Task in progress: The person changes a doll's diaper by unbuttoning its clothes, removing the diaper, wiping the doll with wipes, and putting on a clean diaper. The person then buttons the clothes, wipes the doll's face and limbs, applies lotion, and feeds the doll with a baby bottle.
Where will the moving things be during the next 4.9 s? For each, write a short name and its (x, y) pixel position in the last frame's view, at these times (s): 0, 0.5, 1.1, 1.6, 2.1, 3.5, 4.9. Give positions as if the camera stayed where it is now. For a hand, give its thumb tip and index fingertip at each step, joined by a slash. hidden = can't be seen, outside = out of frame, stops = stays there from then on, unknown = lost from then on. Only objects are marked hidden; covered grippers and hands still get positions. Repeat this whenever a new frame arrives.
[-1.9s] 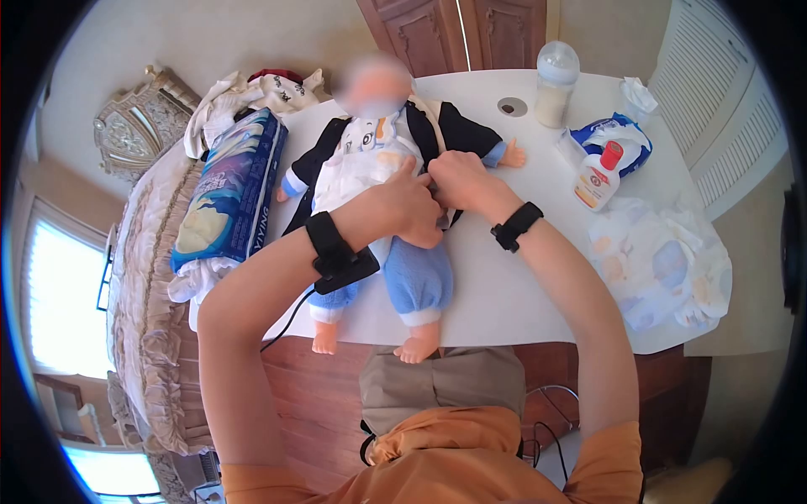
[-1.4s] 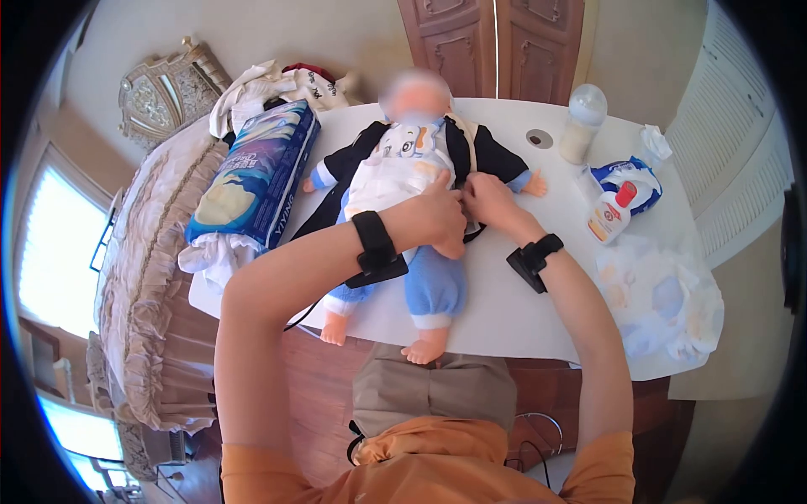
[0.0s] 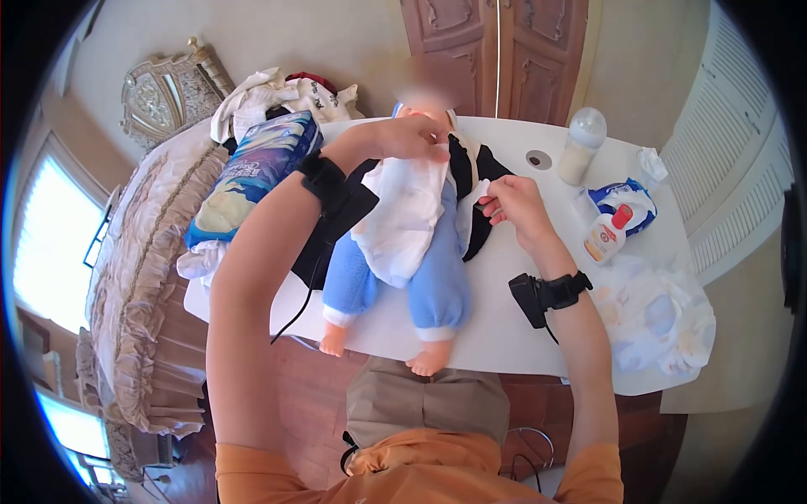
baby doll in blue outfit: (406, 212) (406, 212) (406, 212) (406, 212) (406, 212) (387, 213) (387, 222)
white printed diaper: (401, 217) (411, 207) (414, 208) (423, 211) (437, 214) (418, 204) (422, 195)
left hand: (446, 161)/(436, 156) (426, 128)/(428, 132) (446, 134)/(441, 136) (464, 153)/(456, 146) (473, 161)/(466, 152) (381, 170)/(381, 171) (378, 223)/(376, 215)
right hand: (489, 187)/(486, 195) (480, 170)/(476, 178) (475, 171)/(475, 181) (484, 164)/(480, 171) (476, 159)/(472, 166) (397, 160)/(403, 151) (390, 238)/(382, 224)

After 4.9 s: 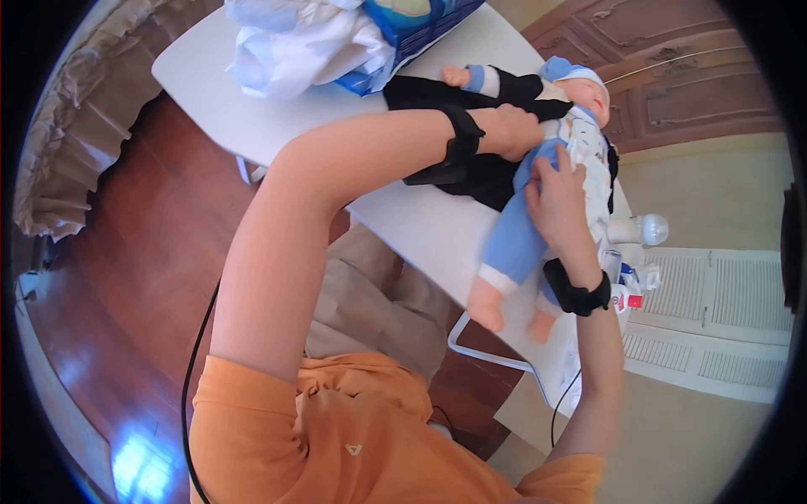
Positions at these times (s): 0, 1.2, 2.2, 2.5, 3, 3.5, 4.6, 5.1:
white printed diaper: (591, 189) (604, 194) (605, 195) (603, 202) (578, 202) (566, 199) (586, 209) (585, 208)
left hand: (513, 150)/(513, 140) (530, 122)/(520, 126) (529, 126)/(527, 131) (542, 133)/(539, 136) (525, 123)/(521, 128) (538, 114)/(532, 114) (578, 182)/(585, 151) (587, 188)/(587, 148)
right hand: (535, 186)/(536, 167) (552, 188)/(557, 173) (549, 187)/(555, 175) (545, 184)/(550, 168) (574, 159)/(589, 161) (556, 139)/(558, 142) (598, 196)/(603, 171) (594, 189)/(597, 163)

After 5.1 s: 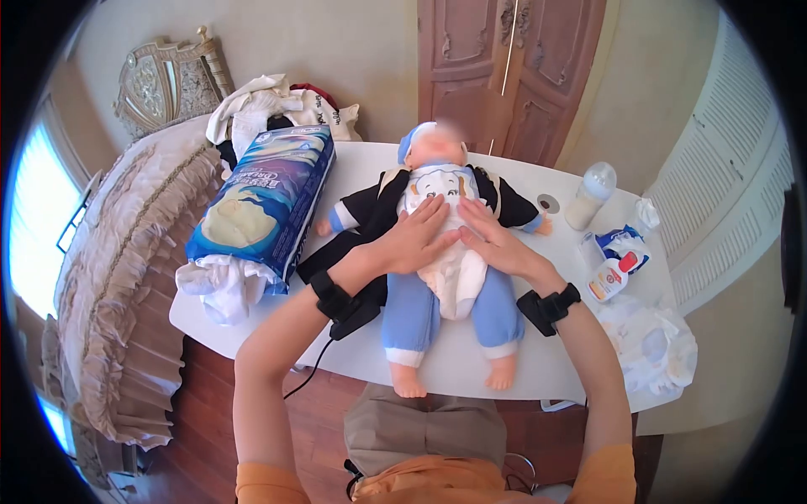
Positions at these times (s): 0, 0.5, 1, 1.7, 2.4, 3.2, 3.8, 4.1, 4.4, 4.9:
baby doll in blue outfit: (445, 239) (445, 239) (445, 239) (436, 248) (434, 242) (427, 246) (416, 260) (392, 273) (395, 275) (385, 265)
white printed diaper: (454, 261) (422, 273) stops
black and cream button-up shirt: (372, 217) (369, 255) (410, 239) (395, 216) (395, 221) (396, 211) (391, 226) (388, 231) (401, 224) (382, 232)
left hand: (453, 240)/(443, 204) (397, 194)/(386, 190) (469, 193)/(463, 189) (493, 276)/(483, 251) (404, 168)/(400, 175) (447, 315)/(475, 307) (451, 342)/(483, 331) (346, 251)/(353, 232) (365, 280)/(368, 243) (329, 250)/(340, 225)
right hand: (465, 232)/(464, 204) (487, 192)/(492, 191) (492, 184)/(494, 183) (501, 201)/(509, 198) (479, 213)/(494, 213) (488, 174)/(490, 187) (425, 249)/(424, 214) (401, 291)/(388, 270) (391, 330)/(355, 322) (404, 313)/(365, 295)

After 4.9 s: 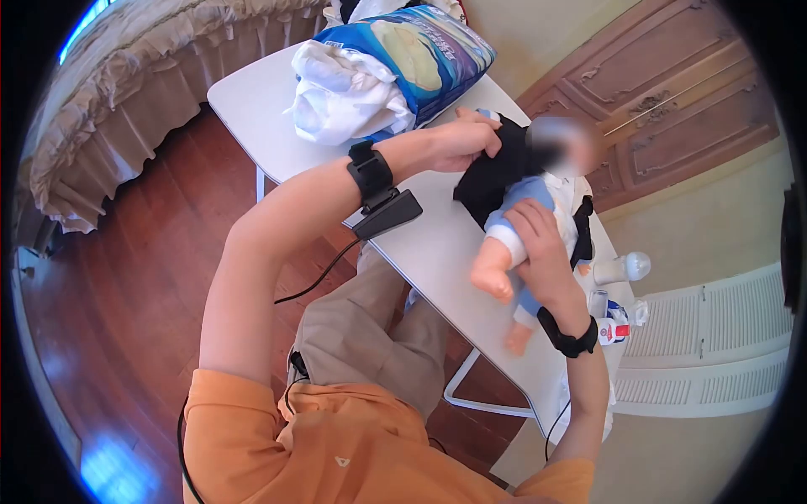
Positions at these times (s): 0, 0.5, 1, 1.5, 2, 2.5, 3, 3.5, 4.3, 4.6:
baby doll in blue outfit: (545, 208) (533, 218) (526, 221) (534, 219) (530, 220) (525, 222) (515, 220) stops
black and cream button-up shirt: (498, 170) (544, 194) (519, 220) (529, 216) (529, 214) (524, 217) (530, 236) (540, 216) (563, 207) (540, 219)
left hand: (490, 155)/(509, 145) (534, 259)/(556, 264) (496, 196)/(501, 203) (519, 205)/(522, 218) (516, 223)/(515, 234) (522, 234)/(518, 244) (512, 216)/(525, 186) (518, 240)/(557, 227) (547, 239)/(551, 232) (579, 177)/(574, 172)
right hand: (518, 251)/(507, 216) (490, 290)/(488, 263) (578, 269)/(569, 266) (565, 266)/(551, 257) (554, 255)/(540, 249) (555, 261)/(540, 257) (557, 294)/(563, 295) (559, 265)/(561, 260) (557, 264)/(559, 250) (581, 188)/(583, 198)

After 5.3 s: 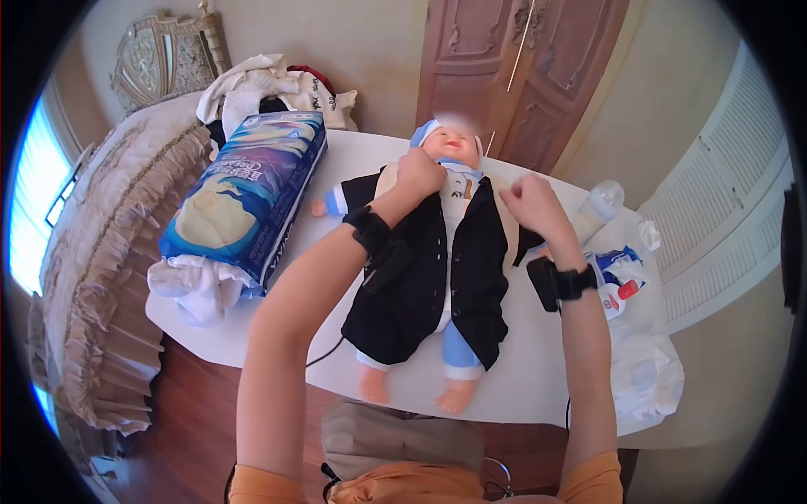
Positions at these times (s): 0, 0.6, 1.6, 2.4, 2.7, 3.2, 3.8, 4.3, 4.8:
left hand: (441, 171)/(427, 166) (445, 173)/(441, 171) (444, 179)/(445, 175) (442, 175)/(443, 175) (448, 177)/(442, 172) (448, 174)/(443, 170) (442, 171)/(443, 170) (450, 169)/(447, 161) (461, 197)/(445, 190)
right hand: (504, 199)/(522, 202) (478, 187)/(480, 189) (456, 174)/(455, 178) (454, 174)/(451, 180) (449, 171)/(449, 180) (457, 170)/(454, 181) (452, 174)/(454, 182) (460, 174)/(458, 179) (457, 184)/(456, 189)

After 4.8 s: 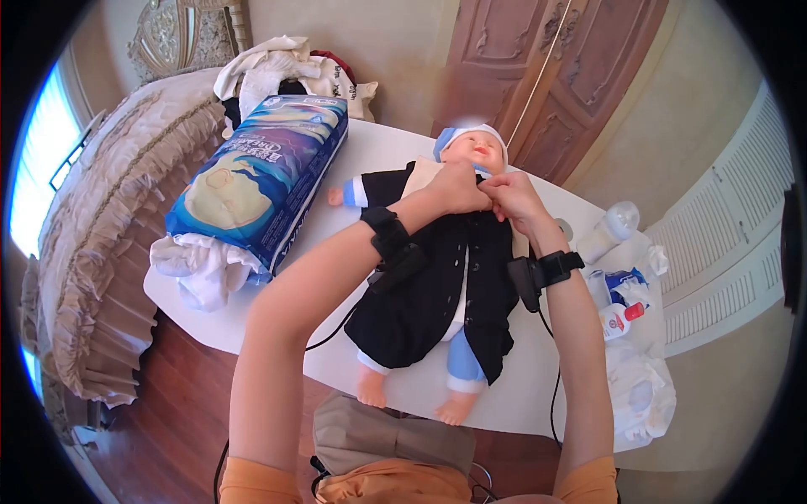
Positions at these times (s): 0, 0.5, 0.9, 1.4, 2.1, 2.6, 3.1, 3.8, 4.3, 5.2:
left hand: (485, 203)/(469, 194) (466, 183)/(468, 183) (470, 178)/(469, 181) (472, 181)/(470, 184) (473, 209)/(461, 207) (470, 212)/(467, 210) (469, 205)/(470, 209) (472, 207)/(470, 210) (483, 233)/(460, 218) (466, 221)/(464, 221)
right hand: (482, 189)/(480, 194) (479, 187)/(480, 195) (479, 188)/(479, 196) (482, 183)/(482, 195) (481, 215)/(483, 215) (478, 216)/(480, 221) (481, 211)/(482, 222) (483, 209)/(481, 219) (485, 231)/(483, 232) (474, 229)/(474, 233)

